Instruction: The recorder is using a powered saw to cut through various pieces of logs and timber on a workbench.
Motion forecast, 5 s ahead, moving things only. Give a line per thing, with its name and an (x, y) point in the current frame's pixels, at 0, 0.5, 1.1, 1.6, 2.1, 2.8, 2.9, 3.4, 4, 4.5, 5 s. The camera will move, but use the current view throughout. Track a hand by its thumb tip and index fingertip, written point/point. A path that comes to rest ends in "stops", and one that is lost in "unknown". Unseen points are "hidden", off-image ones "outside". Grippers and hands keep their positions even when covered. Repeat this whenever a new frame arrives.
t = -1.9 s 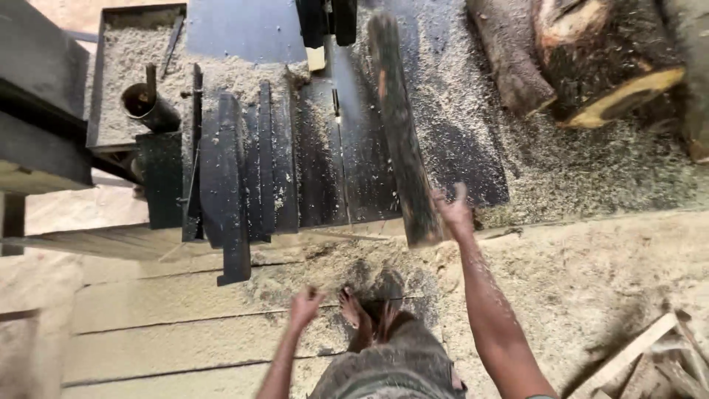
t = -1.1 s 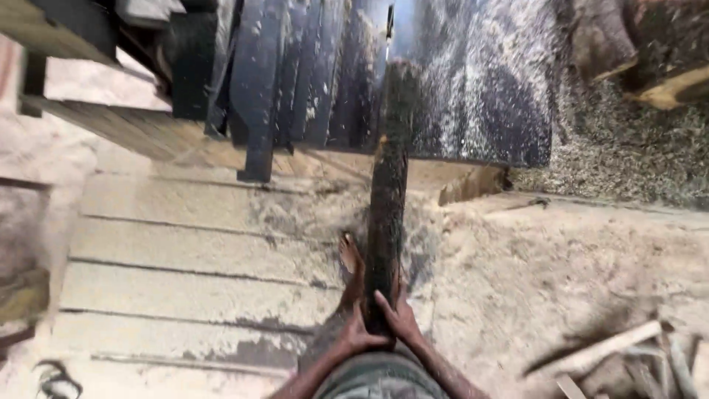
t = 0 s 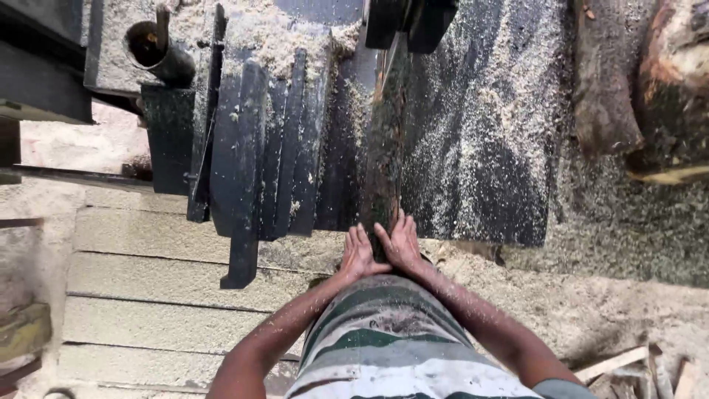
thin dark-barked log: (387, 139) (384, 83) (384, 85) (406, 34) (406, 34) (406, 34) (406, 34) (460, 98) (372, 242) (357, 172) (380, 64)
wide dark guide bar: (247, 172) (247, 172) (247, 172) (259, 144) (333, 152) (337, 103) stops
thin dark flat strip: (290, 139) (290, 139) (290, 139) (290, 139) (290, 139) (346, 198) (345, 230) hidden hidden hidden hidden
left hand: (390, 269)/(357, 224) (397, 179)/(362, 143) (287, 230)/(261, 211) (278, 236)/(251, 231) (331, 238)/(314, 237) (349, 263)/(347, 257) (348, 249)/(337, 243) (371, 266)/(361, 272) (366, 339)/(358, 325) (356, 289)/(338, 267) (381, 213)/(346, 164)
right hand: (376, 227)/(402, 210) (380, 149)/(397, 129) (398, 128)/(399, 123) (399, 101)/(410, 99) (339, 189)/(353, 175) (351, 225)/(356, 207) (352, 210)/(358, 189) (424, 134)/(481, 110) (348, 297)/(387, 258) (333, 235)/(371, 203) (360, 163)/(393, 154)

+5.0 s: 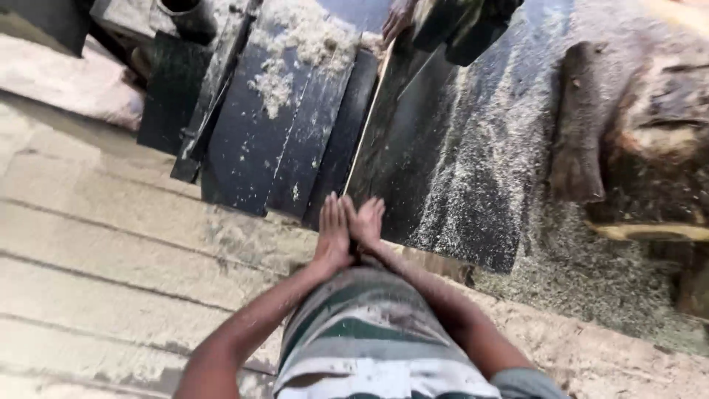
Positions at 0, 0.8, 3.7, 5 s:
short brown log: (577, 122) (577, 122) (520, 84) (350, 259)
left hand: (359, 253)/(338, 203) (356, 193)/(344, 168) unknown
right hand: (346, 205)/(375, 203) (430, 245)/(443, 227) (473, 113)/(514, 112) (328, 335)/(347, 309)

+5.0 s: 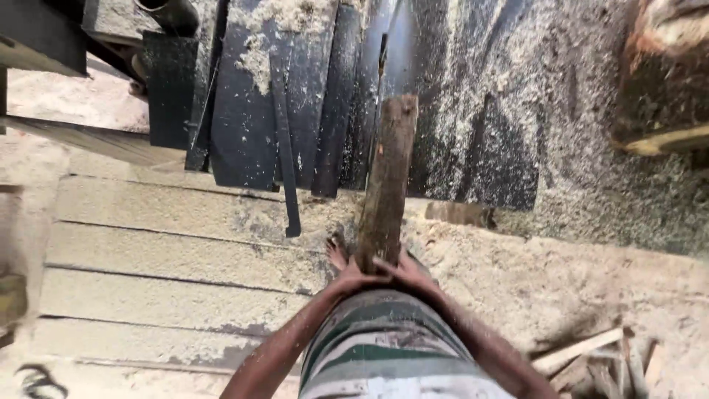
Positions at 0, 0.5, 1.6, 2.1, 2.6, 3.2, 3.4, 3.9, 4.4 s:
short brown log: (388, 183) (388, 134) (390, 63) (392, 96) (400, 79) (410, 44) (413, 33) (421, 5) (423, 123)
left hand: (388, 278)/(372, 249) (389, 225)/(380, 215) (397, 148)/(383, 148) (392, 151)/(394, 181) (399, 145)/(398, 167) (317, 314)/(325, 323) (321, 323)/(329, 330) (306, 274)/(294, 269) (419, 218)/(403, 196)
right hand: (377, 261)/(391, 238) (375, 209)/(391, 187) (384, 126)/(398, 125) (404, 130)/(409, 128) (413, 89)/(418, 90) (445, 16)/(443, 27) (415, 75)/(435, 59) (530, 158)/(558, 171) (407, 181)/(434, 160)

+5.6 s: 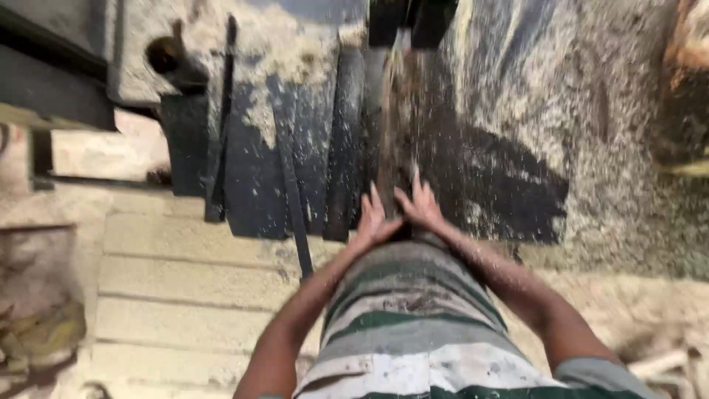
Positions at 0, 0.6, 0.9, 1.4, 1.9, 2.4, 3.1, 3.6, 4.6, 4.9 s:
short brown log: (399, 133) (403, 85) (411, 67) (415, 30) (425, 6) outside (389, 195) (357, 166) (365, 85) (356, 73)
thin dark flat strip: (292, 194) (292, 194) (292, 194) (292, 194) (292, 194) (292, 194) (271, 187) (280, 194) stops
left hand: (404, 215)/(368, 179) (402, 173)/(381, 137) (394, 132)/(388, 122) (378, 196)/(371, 186) (342, 307)/(339, 312) (284, 246)/(271, 248) (300, 253)/(282, 245) (341, 263)/(340, 248) (343, 135)/(347, 118) (333, 199)/(326, 184)
right hand: (396, 187)/(421, 161) (415, 140)/(427, 123) (427, 114)/(432, 97) (431, 40)/(439, 22) (447, 83)/(454, 69) (449, 131)/(454, 120) (370, 220)/(416, 196) (339, 188)/(381, 168) (417, 209)/(424, 185) (414, 203)/(418, 181)

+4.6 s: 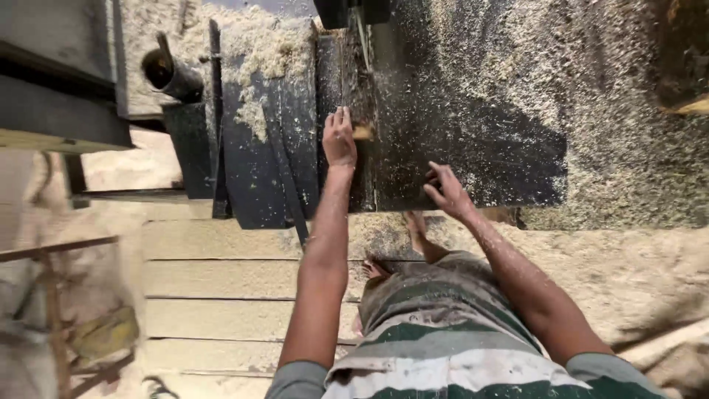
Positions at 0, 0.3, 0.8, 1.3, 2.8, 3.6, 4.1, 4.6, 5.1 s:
short brown log: (352, 78) (339, 67) hidden hidden hidden hidden hidden hidden hidden
long thick greenish-gray log: hidden hidden hidden outside outside outside outside outside (608, 40)
thin dark flat strip: (286, 177) (286, 177) (285, 183) (301, 115) stops
left hand: (343, 130)/(343, 113) (339, 191)/(329, 177) (323, 239)/(289, 238) (321, 201)/(299, 197) (470, 215)/(454, 209) outside outside (688, 164)/(642, 130) (541, 164)/(559, 170)
right hand: (426, 189)/(429, 165) (420, 183)/(421, 161) (426, 178)/(425, 162) (496, 207)/(502, 189) outside outside outside (704, 143)/(681, 143) (583, 180)/(559, 187)

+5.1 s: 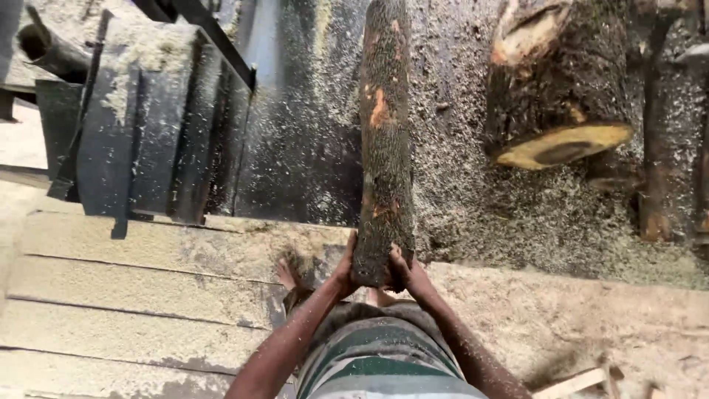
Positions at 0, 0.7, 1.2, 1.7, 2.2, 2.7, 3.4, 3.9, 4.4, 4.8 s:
long thick greenish-gray log: (385, 139) (284, 135) (280, 233) (223, 234) (215, 260) (196, 216) (207, 146) (222, 99) stops
left hand: (350, 230)/(380, 238) (243, 225)/(235, 223) (261, 349)/(230, 306) (251, 332)/(265, 311) (238, 367)/(237, 344) (225, 326)/(232, 304) (238, 260)/(248, 256) (260, 216)/(247, 209) (272, 187)/(247, 184) (261, 187)/(261, 203)
right hand: (398, 251)/(395, 255) (277, 227)/(270, 232) (299, 321)/(285, 320) (267, 310)/(284, 301) (239, 353)/(274, 332) (234, 310)/(258, 295) (238, 245)/(268, 247) (254, 189)/(287, 192) (263, 163)/(287, 162) (269, 164)/(296, 168)

